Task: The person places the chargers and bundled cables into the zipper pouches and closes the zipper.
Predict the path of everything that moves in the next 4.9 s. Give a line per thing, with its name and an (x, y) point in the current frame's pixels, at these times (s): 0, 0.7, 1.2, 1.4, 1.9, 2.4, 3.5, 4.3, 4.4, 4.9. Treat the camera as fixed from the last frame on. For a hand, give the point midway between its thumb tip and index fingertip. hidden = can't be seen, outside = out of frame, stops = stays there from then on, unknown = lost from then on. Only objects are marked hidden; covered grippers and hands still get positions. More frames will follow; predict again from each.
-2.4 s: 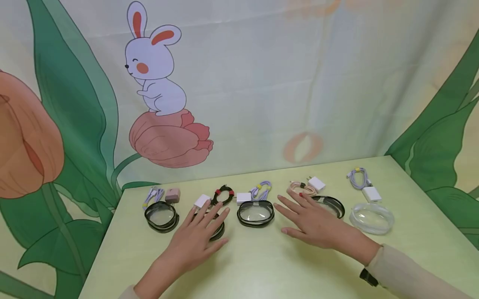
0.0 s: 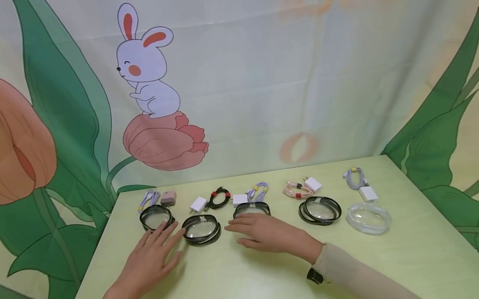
clear oval pouch with black zipper: (156, 218) (156, 218) (156, 218) (156, 218) (156, 218) (158, 220) (158, 228) stops
left hand: (185, 231) (180, 226) (177, 220) (177, 219) (170, 215) (165, 215) (162, 221) (166, 217) stops
right hand: (228, 225) (215, 226) (208, 225) (206, 224) (202, 223) unknown

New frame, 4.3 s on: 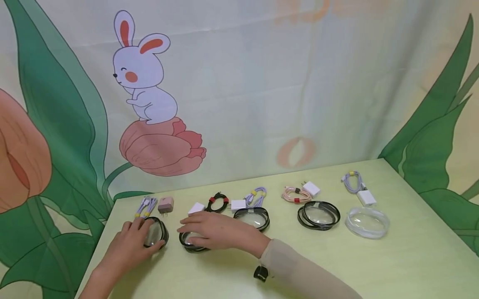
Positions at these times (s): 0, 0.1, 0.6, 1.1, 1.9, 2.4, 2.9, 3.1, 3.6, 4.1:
clear oval pouch with black zipper: (153, 234) (154, 235) (153, 235) (146, 242) (140, 245) stops
coiled lavender cable with yellow ties: (146, 208) (146, 208) (146, 208) (146, 208) (146, 208) (146, 208) (146, 208) (147, 205) (148, 212) (160, 217)
left hand: (163, 223) (165, 220) (166, 221) (156, 224) (148, 227) (147, 226) (146, 226) (147, 226) (148, 226) (152, 225)
right hand: (184, 226) (184, 225) (177, 220) (173, 215) (157, 215) (155, 212) (146, 216) (146, 217) (156, 219) (170, 211)

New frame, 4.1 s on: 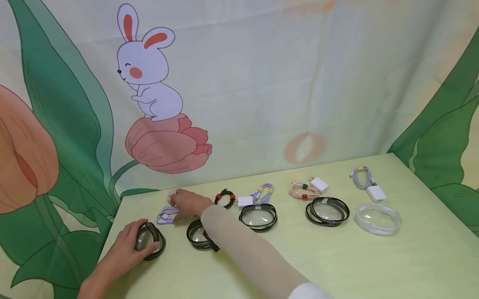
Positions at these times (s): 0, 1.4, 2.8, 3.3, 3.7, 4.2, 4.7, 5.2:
clear oval pouch with black zipper: (150, 241) (158, 236) stops
coiled lavender cable with yellow ties: (167, 214) (169, 210) (165, 228) (164, 230) (165, 231) (164, 230) (164, 231) (165, 234)
right hand: (176, 209) (176, 205) (175, 222) (175, 227) (172, 225) (170, 224) (172, 227) (171, 228)

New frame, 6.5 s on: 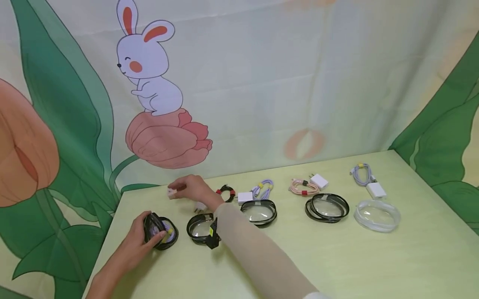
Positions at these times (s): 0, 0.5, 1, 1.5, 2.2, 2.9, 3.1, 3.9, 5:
pink charger plug: (173, 192) (175, 191) (174, 193) (174, 196) (173, 190) (177, 186) (181, 186) (183, 204) (169, 221)
right hand: (173, 188) (179, 183) (180, 186) (176, 191) (176, 185) (181, 181) (184, 181) (186, 198) (173, 213)

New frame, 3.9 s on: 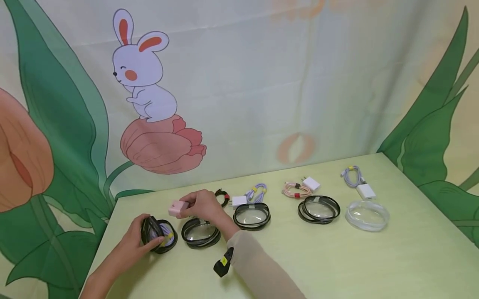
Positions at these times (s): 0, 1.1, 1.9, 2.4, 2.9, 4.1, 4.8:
pink charger plug: (178, 208) (164, 226) (163, 232) (159, 235) (166, 236) (158, 236) (161, 234)
left hand: (161, 217) (159, 219) (160, 218) (170, 220) (177, 224) (163, 231) (160, 230)
right hand: (181, 202) (168, 218) (167, 224) (179, 204) (184, 202) (189, 206) (187, 206)

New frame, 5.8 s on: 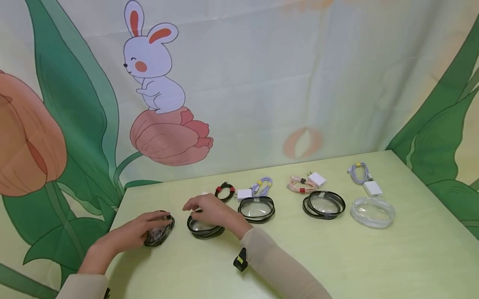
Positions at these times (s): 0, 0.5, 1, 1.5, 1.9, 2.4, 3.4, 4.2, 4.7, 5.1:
clear oval pouch with black zipper: (158, 230) (155, 238) (155, 239) (155, 238) (155, 240) (157, 238) (162, 225) stops
left hand: (162, 217) (160, 226) (161, 227) (159, 228) (162, 234) (161, 232) (167, 218) stops
right hand: (189, 205) (179, 212) (176, 218) (172, 222) (176, 223) (176, 221) (181, 214) (179, 212) (178, 211) (181, 216)

